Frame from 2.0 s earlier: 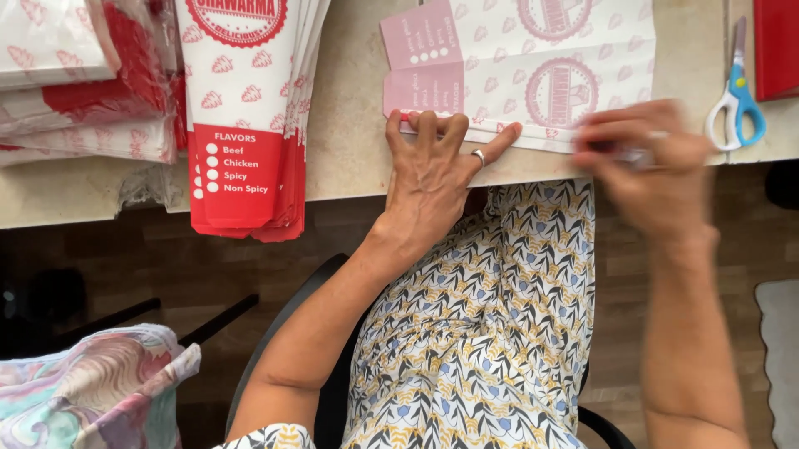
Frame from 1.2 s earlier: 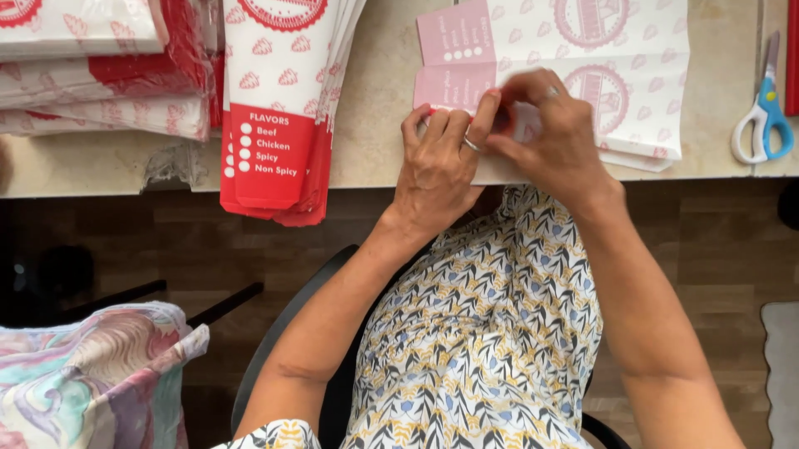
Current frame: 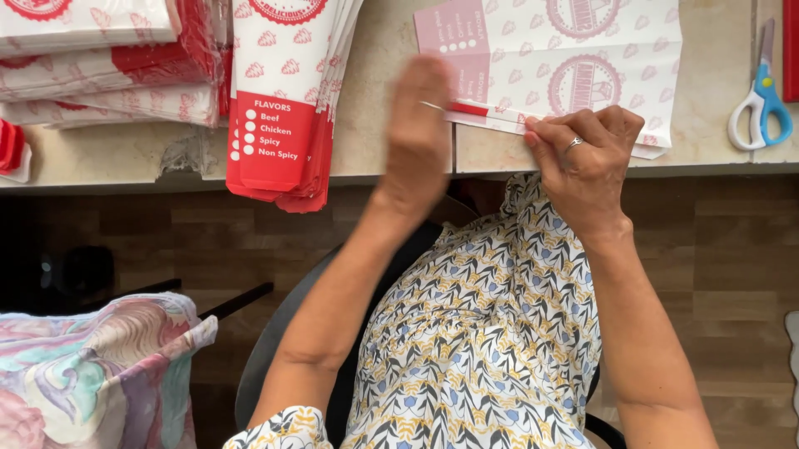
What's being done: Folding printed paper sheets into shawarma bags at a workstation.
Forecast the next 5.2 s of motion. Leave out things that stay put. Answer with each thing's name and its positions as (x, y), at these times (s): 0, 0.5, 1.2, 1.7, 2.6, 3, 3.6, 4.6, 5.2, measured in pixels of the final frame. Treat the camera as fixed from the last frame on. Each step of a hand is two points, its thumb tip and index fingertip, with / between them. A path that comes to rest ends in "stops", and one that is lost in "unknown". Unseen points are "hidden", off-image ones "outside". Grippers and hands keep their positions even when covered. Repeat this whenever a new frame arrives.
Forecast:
printed shawarma paper sheet: (549, 60) (554, 62) (560, 66) (559, 60) (553, 65) (551, 75) (561, 85) (561, 91) (569, 93)
left hand: (443, 103)/(454, 76) (378, 90)/(383, 68) (526, 166)/(528, 140) (527, 166)/(526, 140) (547, 169)/(526, 113) (547, 169)/(525, 114) (545, 165)/(526, 120) (472, 91)/(471, 108) (470, 92)/(467, 109)
right hand: (525, 123)/(527, 122) (527, 126)/(531, 125) (538, 126)/(545, 126) (538, 113)/(542, 122) outside (590, 3)/outside (538, 104)/(540, 112) (528, 105)/(536, 118) (571, 130)/(573, 130)

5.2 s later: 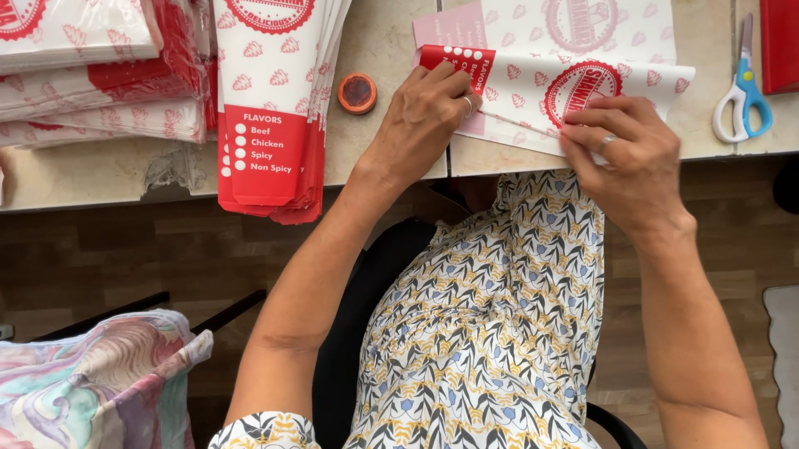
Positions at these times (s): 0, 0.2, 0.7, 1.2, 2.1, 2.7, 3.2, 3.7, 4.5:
small orange round cap: (357, 94) (357, 94) (357, 94) (357, 94) (357, 94) (517, 75) (476, 58) (475, 52) (436, 63)
printed shawarma paper sheet: (556, 95) (560, 96) (564, 98) (559, 100) (547, 94) (530, 83) (541, 79) stops
left hand: (458, 96)/(456, 114) (454, 91)/(452, 118) (464, 93)/(488, 100) (483, 89)/(483, 106) (509, 139)/(514, 98) (536, 182)/(541, 119) (538, 181)/(542, 109) (539, 176)/(543, 114) (538, 171)/(546, 115)
right hand: (559, 131)/(562, 131) (593, 137)/(595, 141) (594, 141)/(602, 144) (611, 145)/(616, 145) (413, 101)/(413, 89) (516, 84)/(510, 68) (473, 72)/(466, 54) (475, 63)/(463, 40) (436, 76)/(423, 57)

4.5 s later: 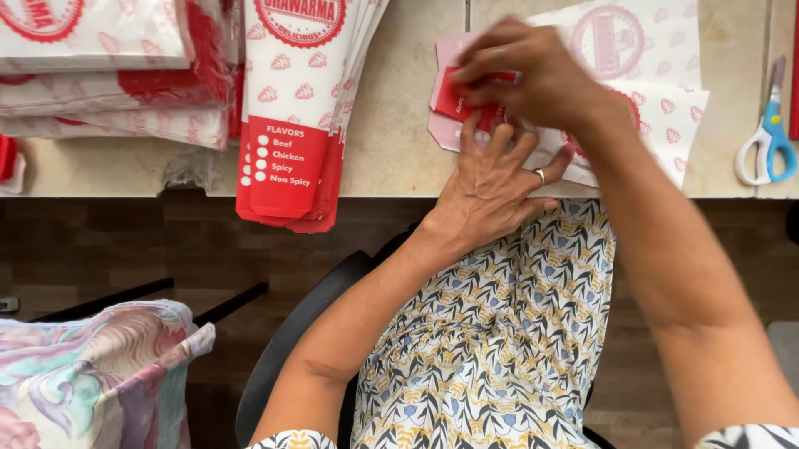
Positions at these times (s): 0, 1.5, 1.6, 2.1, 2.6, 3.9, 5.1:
small orange round cap: (464, 85) (738, 97) (737, 98) (752, 97) stops
printed shawarma paper sheet: (572, 120) (317, 99) (306, 93) (305, 101) stops
printed shawarma paper sheet: (593, 56) (593, 56) (593, 56) (578, 102) (579, 101) (575, 103) (576, 111)
left hand: (559, 200)/(572, 145) (289, 76)/(249, 61) (346, 104)/(265, 83) (367, 113)/(285, 56) (517, 165)/(516, 156) (513, 138)/(510, 148) (459, 144)/(449, 143)
right hand: (463, 97)/(452, 78) (719, 107)/(750, 75) (719, 108)/(742, 80) (652, 150)/(670, 127) (597, 179)/(606, 179) (558, 176)/(580, 161) (510, 152)/(522, 158)

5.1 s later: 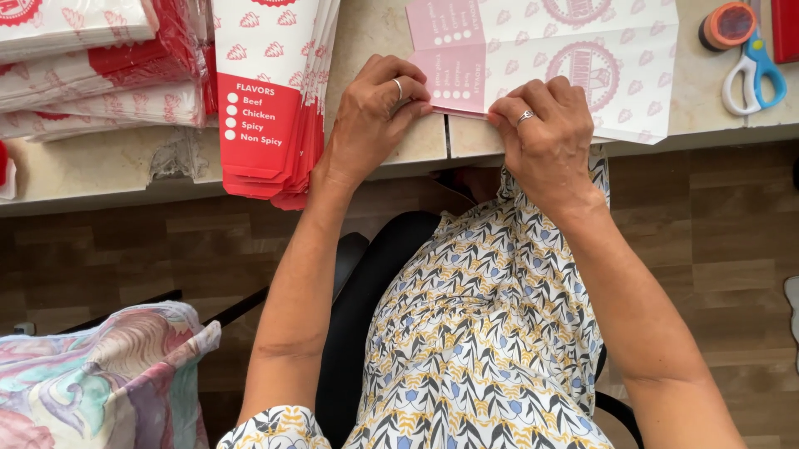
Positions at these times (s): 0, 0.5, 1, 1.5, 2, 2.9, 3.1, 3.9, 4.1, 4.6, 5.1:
left hand: (434, 100)/(423, 100) (428, 85)/(419, 94) (429, 86)/(418, 94) (442, 85)/(461, 90) (438, 119)/(456, 93) (494, 191)/(510, 101) (490, 188)/(528, 101) (491, 186)/(574, 109) stops
right hand: (487, 104)/(498, 109) (496, 98)/(510, 99) (500, 103)/(508, 97) (495, 104)/(507, 96) (493, 106)/(523, 98) (534, 108)/(543, 102) (535, 110)/(550, 99) (576, 116)/(588, 110) (594, 123)/(620, 111) (612, 113)/(626, 111) (670, 113)/(672, 97)

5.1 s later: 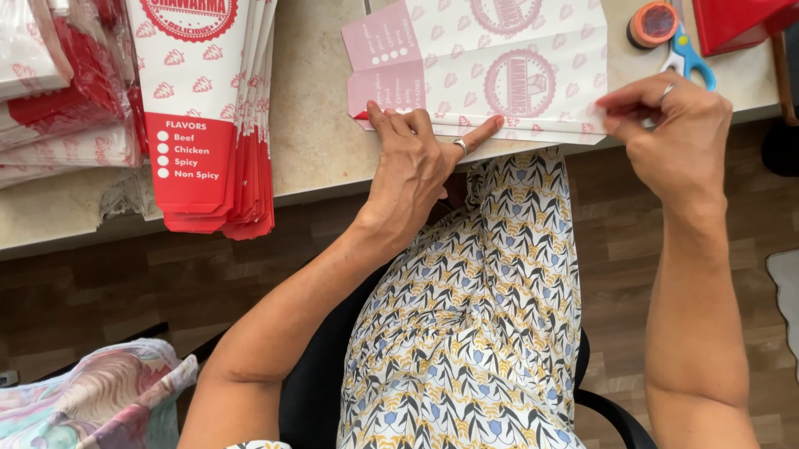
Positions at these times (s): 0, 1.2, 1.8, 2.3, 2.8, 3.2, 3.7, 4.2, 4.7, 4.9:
small orange round cap: (653, 25) (529, 126) (611, 123) (546, 125) (496, 123) (438, 122) (400, 118) (382, 107) (432, 117) (317, 99)
printed shawarma paper sheet: (482, 52) (476, 53) (476, 53) (471, 56) (466, 58) (461, 56) (463, 60) stops
left hand: (445, 197)/(504, 117) (428, 150)/(500, 114) (426, 141)/(500, 114) (399, 134)/(422, 117) (395, 143)/(425, 113) (393, 152)/(402, 103) (434, 148)/(403, 110) (384, 121)/(393, 100) (437, 136)/(439, 109) (320, 113)/(327, 92)
right hand: (606, 117)/(604, 102) (513, 138)/(524, 118) (596, 122)/(609, 111) (527, 130)/(538, 109) (479, 136)/(494, 100) (424, 147)/(443, 92) (438, 134)/(458, 116) (468, 126)/(470, 118) stops

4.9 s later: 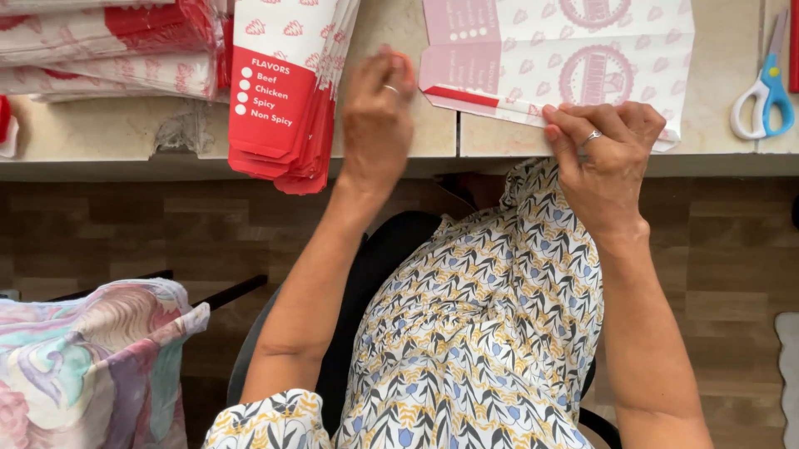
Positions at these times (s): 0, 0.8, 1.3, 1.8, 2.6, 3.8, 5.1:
printed shawarma paper sheet: (559, 50) (562, 47) (559, 43) (559, 45) (558, 46) (600, 15) (551, 51)
left hand: (396, 82)/(409, 61) (391, 79)/(417, 44) (532, 147)/(531, 117) (531, 147)/(531, 116) (471, 103)/(485, 99) (530, 151)/(511, 114) (531, 127)/(510, 84)
right hand: (545, 120)/(546, 112) (542, 108)/(550, 111) (541, 103)/(551, 111) (545, 97)/(550, 110) (539, 108)/(552, 111) (620, 37)/(628, 69) outside

